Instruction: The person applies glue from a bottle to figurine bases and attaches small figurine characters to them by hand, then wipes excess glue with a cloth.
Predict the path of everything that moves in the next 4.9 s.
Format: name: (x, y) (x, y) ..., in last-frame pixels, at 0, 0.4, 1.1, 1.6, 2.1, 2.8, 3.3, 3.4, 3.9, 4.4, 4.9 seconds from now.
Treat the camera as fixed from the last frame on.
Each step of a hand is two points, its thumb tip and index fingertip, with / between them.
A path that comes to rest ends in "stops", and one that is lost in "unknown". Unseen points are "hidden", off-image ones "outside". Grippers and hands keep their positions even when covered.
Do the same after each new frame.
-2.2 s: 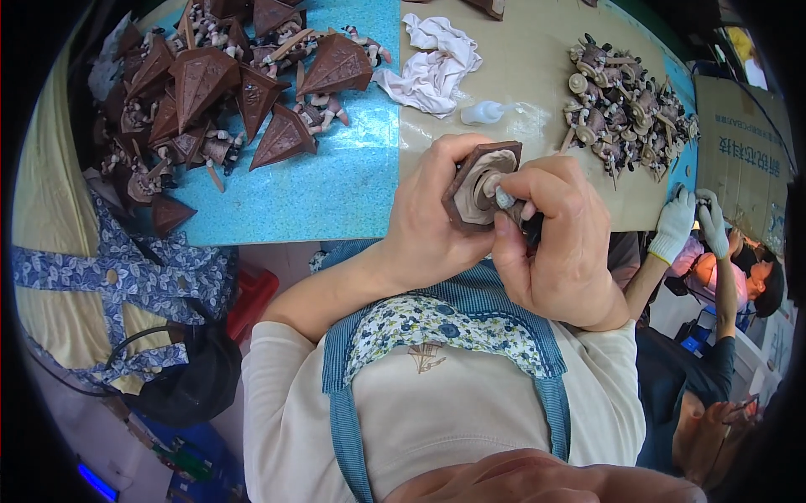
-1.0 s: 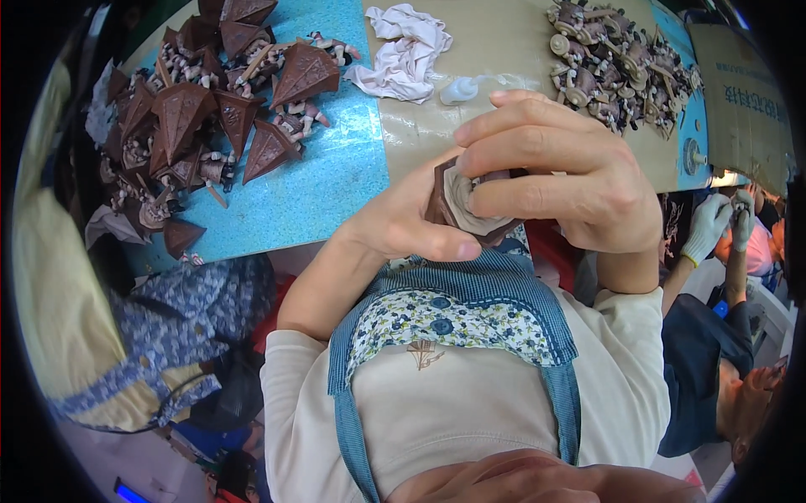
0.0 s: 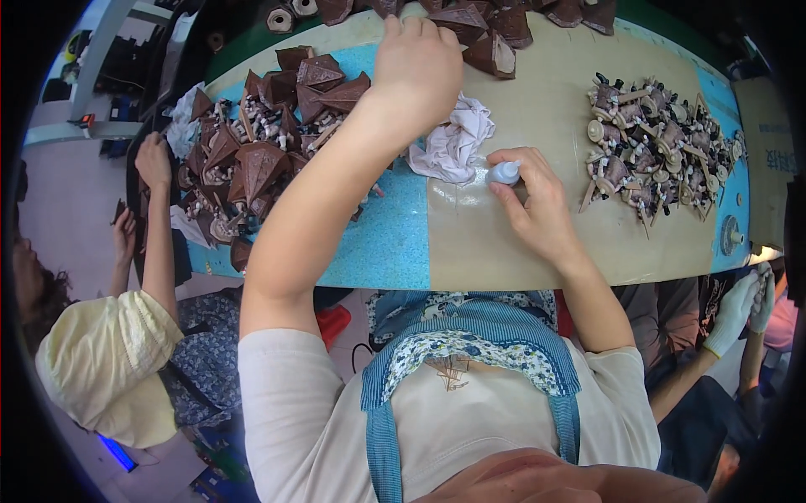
small plastic glue bottle: (505, 172) (567, 166) (541, 272) (529, 277) (556, 259) (518, 162) stops
brown faceted cone base: (433, 60) (439, 55) (461, 252) (463, 253) (462, 251) (431, 234) (433, 222) (433, 220) (438, 238) (464, 283) (488, 251)
small warrior figurine: hidden hidden hidden hidden hidden hidden (616, 176) (622, 172) (541, 251) (539, 253) (528, 268)
left hand: (435, 69)/(433, 42) (442, 78)/(426, 69) (483, 307)/(481, 214) (485, 306)/(488, 220) (488, 297)/(484, 221) (463, 258)/(401, 194) (489, 245)/(404, 195) (492, 245)/(407, 197) (486, 290)/(454, 198) (504, 308)/(482, 237) (520, 287)/(495, 214)
right hand: (499, 188)/(496, 162) (547, 183)/(555, 142) (537, 287)/(550, 252) (533, 282)/(535, 259) (553, 264)/(564, 232) (577, 178)/(581, 141) (610, 177)/(624, 152) (616, 176)/(630, 150) (526, 277)/(555, 233) (542, 258)/(521, 220) (511, 274)/(509, 247)

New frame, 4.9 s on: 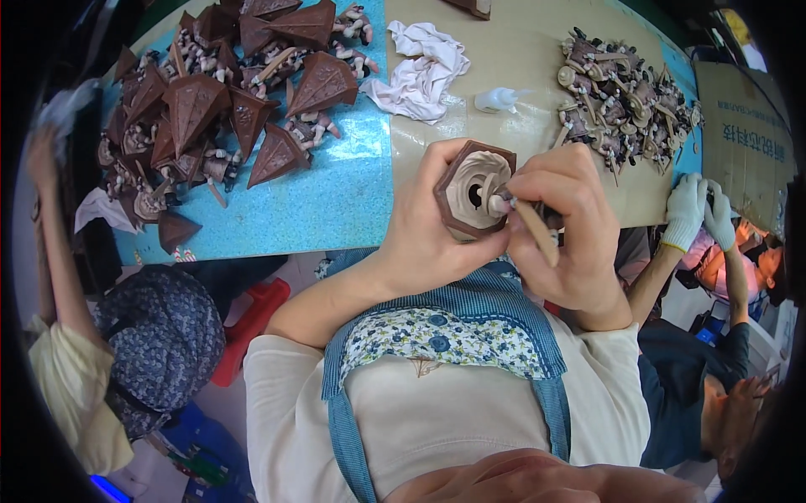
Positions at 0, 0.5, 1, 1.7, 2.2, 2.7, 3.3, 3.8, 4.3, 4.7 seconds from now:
small plastic glue bottle: (496, 99) (496, 99) (496, 99) (496, 99) (496, 99) (561, 101) (574, 185) (558, 202) (563, 195) (550, 103)
brown faceted cone base: (476, 191) (482, 197) (480, 203) (474, 208) (435, 114) (392, 30) stops
small warrior figurine: (523, 209) (507, 226) (516, 218) (515, 203) (420, 49) (431, 41) stops
brown faceted cone base: (471, 6) (471, 6) (471, 6) (471, 6) (471, 6) (474, 3) (457, 171) (461, 180) (459, 177) (435, 156)
left hand: (511, 231)/(482, 150) (506, 227)/(484, 159) (503, 238)/(481, 158) (498, 262)/(494, 166) (399, 64)/(390, 26) (482, 1)/outside (499, 233)/(468, 125) (502, 248)/(473, 137) (504, 241)/(472, 141) (461, 203)/(435, 103)
right hand: (508, 216)/(518, 185) (492, 245)/(495, 207) (511, 235)/(502, 186) (502, 229)/(521, 177) (491, 119)/(503, 80) (541, 109)/(548, 72) (556, 203)/(576, 162) (552, 212)/(562, 177) (554, 208)/(569, 175) (532, 119)/(537, 82)

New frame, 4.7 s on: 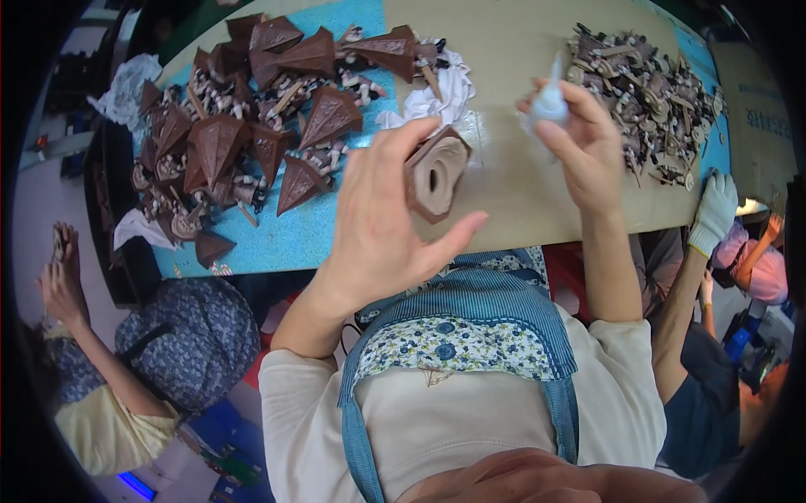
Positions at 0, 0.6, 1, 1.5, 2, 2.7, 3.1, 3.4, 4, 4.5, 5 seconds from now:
small plastic glue bottle: (549, 108) (493, 115) (493, 115) (493, 115) (493, 115) (493, 115) (493, 115) (493, 115) (493, 115) (493, 115) hidden
brown faceted cone base: (436, 175) (416, 154) (375, 159) (356, 165) (486, 198) (487, 204) (486, 199) (488, 197) (494, 226) (489, 218) (414, 125)
small warrior figurine: hidden (588, 131) (570, 156) (586, 164) (554, 200) (520, 220) (519, 215) (519, 211) (523, 244) (514, 225) (468, 102)
left hand: (466, 218)/(427, 125) (447, 169)/(383, 128) (438, 149)/(329, 150) (449, 176)/(300, 140) (525, 231)/(485, 154) (519, 226)/(481, 165) (517, 219)/(477, 160) (511, 212)/(478, 160) (526, 244)/(494, 189) (515, 260)/(505, 175) (441, 170)/(418, 82)
right hand: (534, 126)/(537, 87) (580, 129)/(597, 112) (555, 161)/(576, 139) (571, 180)/(581, 133) (526, 217)/(542, 170) (508, 238)/(509, 207) (506, 233)/(512, 203) (505, 230)/(512, 200) (508, 255)/(513, 233) (529, 229)/(507, 199) (573, 167)/(584, 93)

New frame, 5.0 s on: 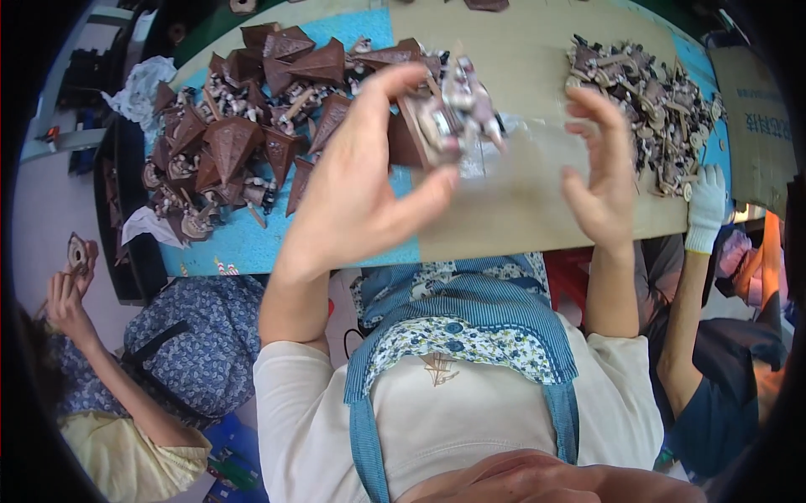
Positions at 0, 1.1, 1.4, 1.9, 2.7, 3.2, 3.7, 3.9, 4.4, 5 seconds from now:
small plastic glue bottle: hidden (538, 127) (574, 147) (570, 202) (567, 149) (562, 148) (552, 136) (547, 140) (580, 145) (568, 175)
brown faceted cone base: (416, 126) (379, 107) stops
small warrior figurine: (469, 107) (427, 115) stops
brown faceted cone base: hidden (434, 11) (437, 137) (454, 196) (248, 277) (217, 253) stops
brown faceted cone base: hidden hidden hidden hidden hidden hidden hidden outside (474, 54) (438, 208)
left hand: (442, 171)/(419, 86) outside (461, 149)/(430, 87) (501, 246)/(450, 146) (286, 274)/(225, 259) (241, 257)/(200, 260) (319, 39)/(307, 16) outside (463, 76)/(449, 38) (468, 236)/(431, 178)
right hand: (572, 171)/(580, 96) (522, 141)/(518, 114) (569, 162)/(557, 123) (557, 222)/(573, 181) (572, 162)/(561, 114) (570, 159)/(557, 115) (549, 150)/(540, 114) (540, 156)/(530, 121) (574, 159)/(566, 122) (561, 192)/(555, 150)

